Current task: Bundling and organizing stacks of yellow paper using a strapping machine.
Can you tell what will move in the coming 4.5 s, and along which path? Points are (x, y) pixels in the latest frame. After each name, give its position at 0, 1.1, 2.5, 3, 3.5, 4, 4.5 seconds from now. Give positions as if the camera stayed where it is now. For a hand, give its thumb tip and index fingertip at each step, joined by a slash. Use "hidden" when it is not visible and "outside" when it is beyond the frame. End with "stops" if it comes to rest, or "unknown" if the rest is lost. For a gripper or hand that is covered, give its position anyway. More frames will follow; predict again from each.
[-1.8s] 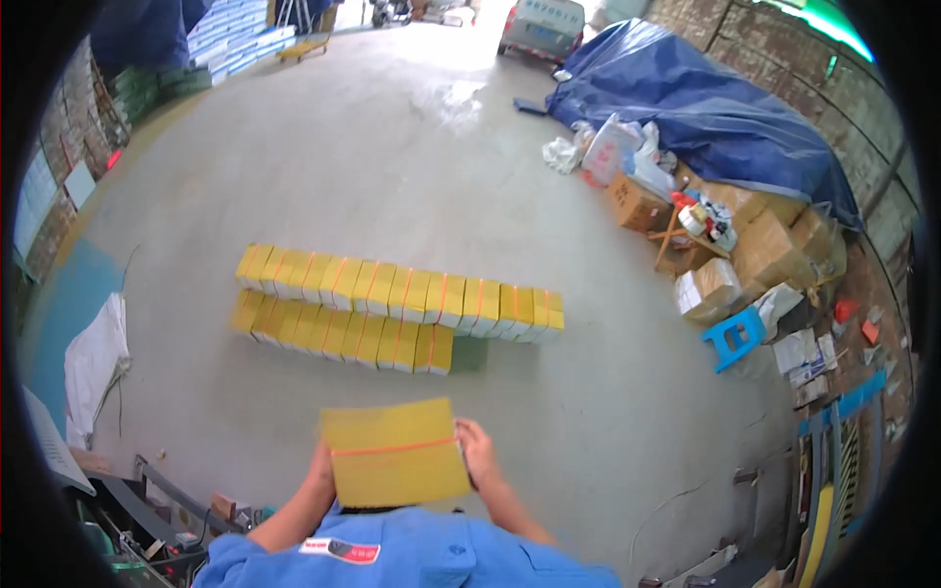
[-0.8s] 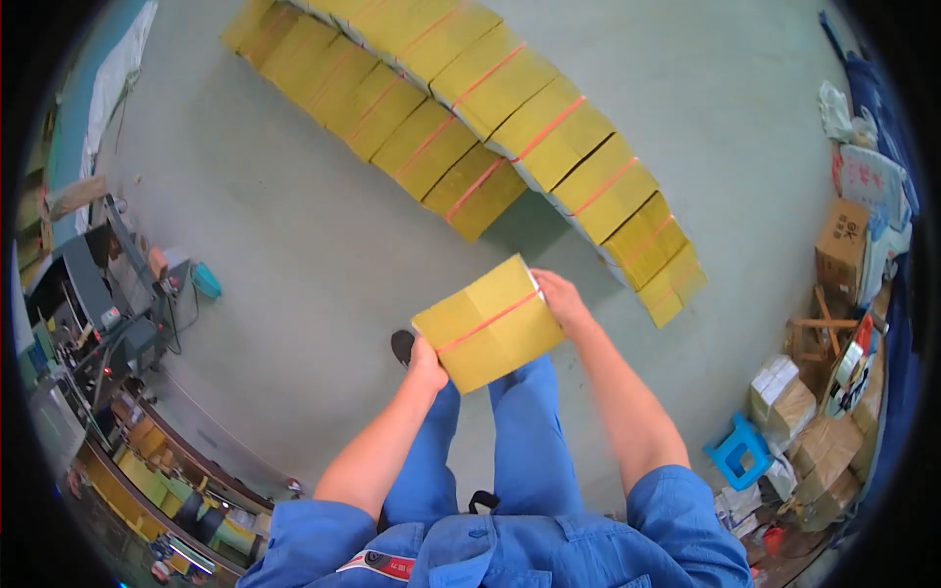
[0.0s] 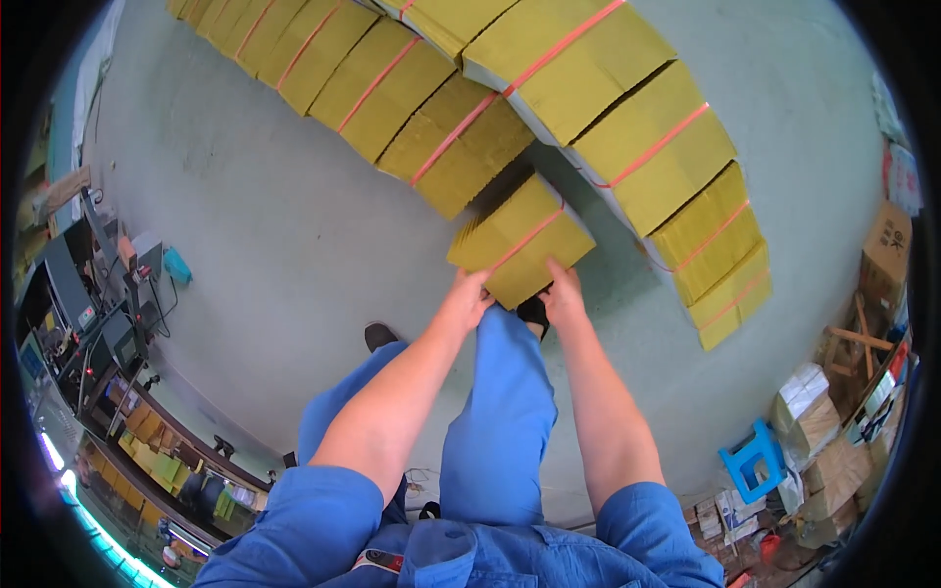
strapped yellow paper bundle: (522, 240) (496, 305) hidden hidden hidden hidden hidden
left hand: (495, 266)/(479, 258) (367, 518)/(375, 515) (295, 527)/(303, 521) (203, 505)/(206, 499) (170, 482)/(175, 477) (159, 470)/(163, 465) (128, 433)/(130, 428)
right hand: (554, 254)/(556, 252) (513, 453)/(532, 415) (158, 416)/(163, 414) (168, 418)/(171, 414) (123, 408)/(119, 397) (121, 396)/(121, 390) (114, 407)/(115, 405)

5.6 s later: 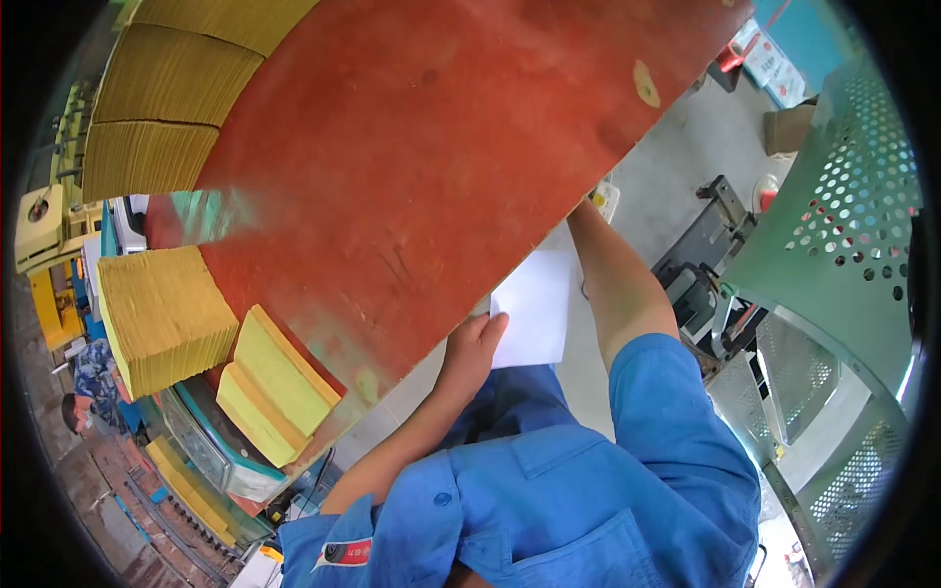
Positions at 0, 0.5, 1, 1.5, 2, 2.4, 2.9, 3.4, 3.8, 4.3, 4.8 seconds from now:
yellow paper stack: outside outside outside outside outside outside outside outside outside outside (426, 243)
white paper sheet: (532, 306) (511, 367) (458, 413) (426, 445) (351, 171) hidden hidden hidden hidden hidden (303, 366)
white paper sheet: hidden hidden (567, 179) (550, 351) (566, 33) (516, 4) outside (498, 5) outside outside (580, 311)
left hand: (503, 318)/(499, 335) (479, 387)/(469, 396) (424, 418)/(422, 420) (380, 443)/(407, 428) (238, 217)/(262, 180) unknown
right hand: (529, 150)/(532, 140) (564, 145)/(568, 140) (574, 183)/(571, 187) (590, 389)/(582, 365) (623, 107)/(627, 90) (571, 40)/(573, 27) (577, 35)/(578, 23) (574, 39)/(575, 25) outside (648, 3)/outside (556, 300)/(551, 304)

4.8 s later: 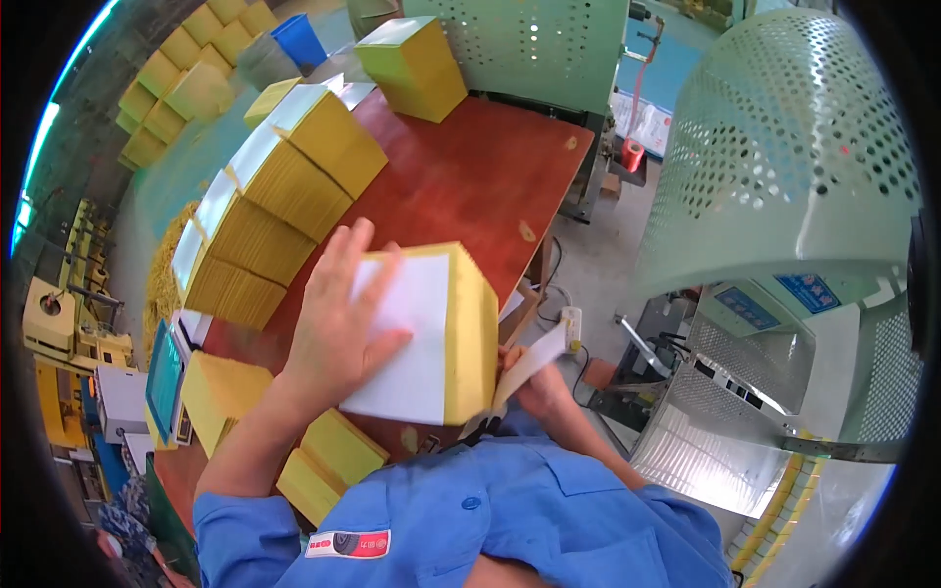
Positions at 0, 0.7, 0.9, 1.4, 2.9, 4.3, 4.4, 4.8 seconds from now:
yellow paper stack: (434, 335) (646, 455) (691, 465) (705, 464) (705, 468) (726, 461) (740, 443) (756, 435)
white paper sheet: (403, 338) (600, 426) (663, 437) (652, 462) (687, 438) hidden hidden hidden
white paper sheet: (529, 365) (713, 482) (748, 490) (769, 482) (746, 477) (769, 483) hidden hidden
left hand: (394, 324)/(394, 261) (605, 446)/(605, 413) (663, 456)/(663, 429) (669, 455)/(669, 445) (689, 458)/(689, 451) (700, 441)/(703, 437) (704, 436)/(709, 426) (740, 438)/(744, 420)
right hand: (513, 362)/(511, 365) (710, 497)/(705, 477) (742, 499)/(740, 491) (762, 475)/(759, 486) (747, 493)/(751, 466) (774, 473)/(770, 464) (783, 467)/(787, 453) (784, 457)/(789, 448)

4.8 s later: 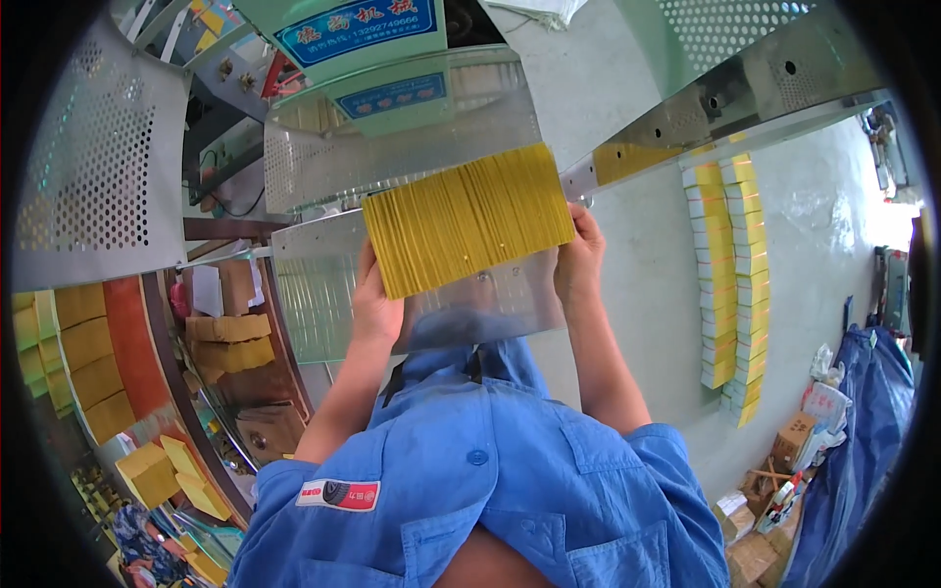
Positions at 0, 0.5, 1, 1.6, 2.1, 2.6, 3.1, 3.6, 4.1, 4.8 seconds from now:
yellow paper stack: (468, 220) (453, 215) (474, 206) (479, 205) (470, 199) (454, 261) (457, 266) (454, 266) (460, 265) (448, 180)
left hand: (381, 257)/(384, 228) (380, 249)/(385, 228) (384, 245)/(388, 222) (381, 246)/(384, 221) (370, 241)/(381, 219) (355, 265)/(386, 269) (355, 277)/(384, 274) (347, 269)/(373, 267) (367, 279)/(391, 258) (371, 195)/(382, 170)
right hand: (554, 221)/(549, 205) (477, 238)/(487, 148) (401, 221)/(400, 132) (422, 264)/(409, 213) (539, 241)/(547, 221) (535, 240)/(538, 245) (545, 238)/(534, 228) (539, 241)/(530, 228) (548, 242)/(533, 215) (535, 166)/(518, 144)

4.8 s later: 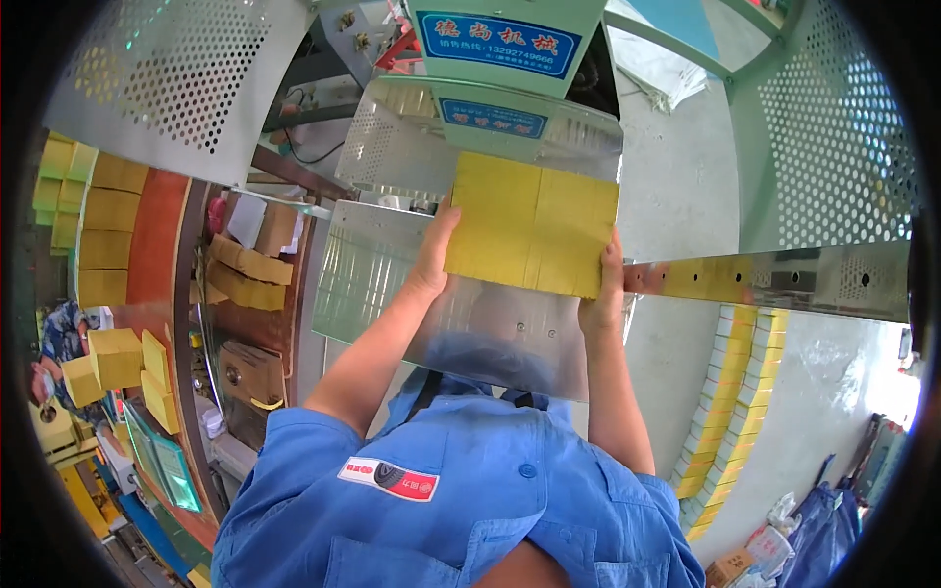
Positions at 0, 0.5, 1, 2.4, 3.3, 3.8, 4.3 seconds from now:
yellow paper stack: (531, 225) (547, 227) (565, 230) (439, 311) (470, 345) (607, 565) (666, 585)
white paper sheet: hidden hidden hidden (537, 320) (515, 295) (612, 528) (648, 570)
left hand: (456, 208)/(473, 187) (465, 202)/(481, 194) (473, 202)/(488, 193) (391, 284)/(385, 276) (383, 247)/(402, 249) (590, 472)/(591, 466) (679, 523)/(672, 527)
right hand: (614, 246)/(604, 217) (614, 240)/(603, 215) (597, 237)/(622, 230) (545, 319)/(539, 310) (515, 314)/(512, 306) (601, 537)/(606, 527) (648, 575)/(651, 567)

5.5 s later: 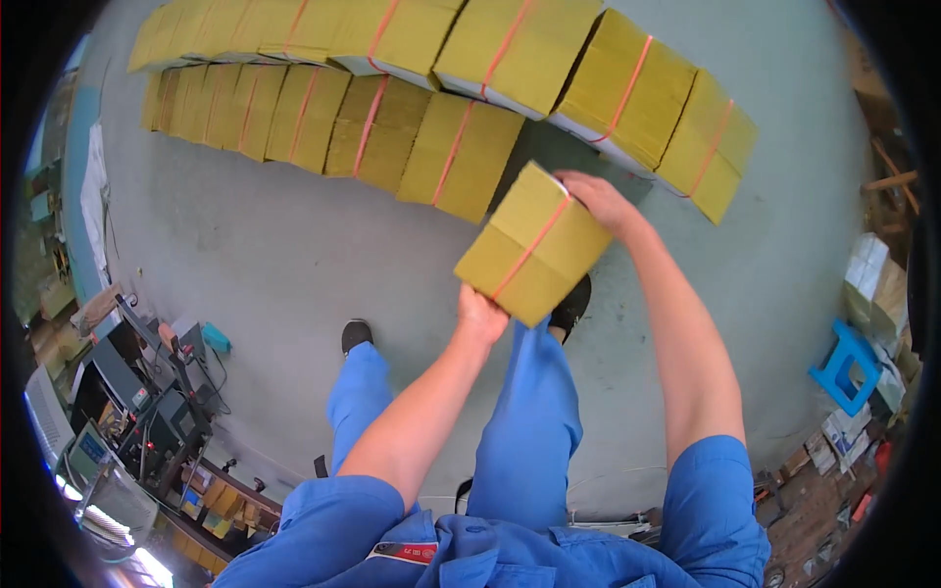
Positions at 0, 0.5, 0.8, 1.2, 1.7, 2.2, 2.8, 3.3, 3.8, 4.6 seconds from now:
yellow paper stack: (532, 244) (543, 198) (540, 178) (543, 188) hidden hidden hidden hidden hidden hidden
left hand: (472, 268)/(496, 261) (512, 245)/(507, 249) (517, 228)/(517, 226) (274, 402)/(272, 392) (421, 538)/(424, 531) (377, 546)/(382, 540) (354, 542)/(358, 540) (309, 560)/(312, 556) (239, 551)/(240, 546) (236, 537)/(240, 533)
right hand: (565, 184)/(554, 178) (566, 227)/(576, 230) (569, 200)/(574, 201) (464, 459)/(470, 434) (401, 417)/(393, 397) (258, 432)/(264, 421) (222, 452)/(223, 444) (229, 495)/(232, 492) (210, 482)/(212, 478) (195, 465)/(191, 457)

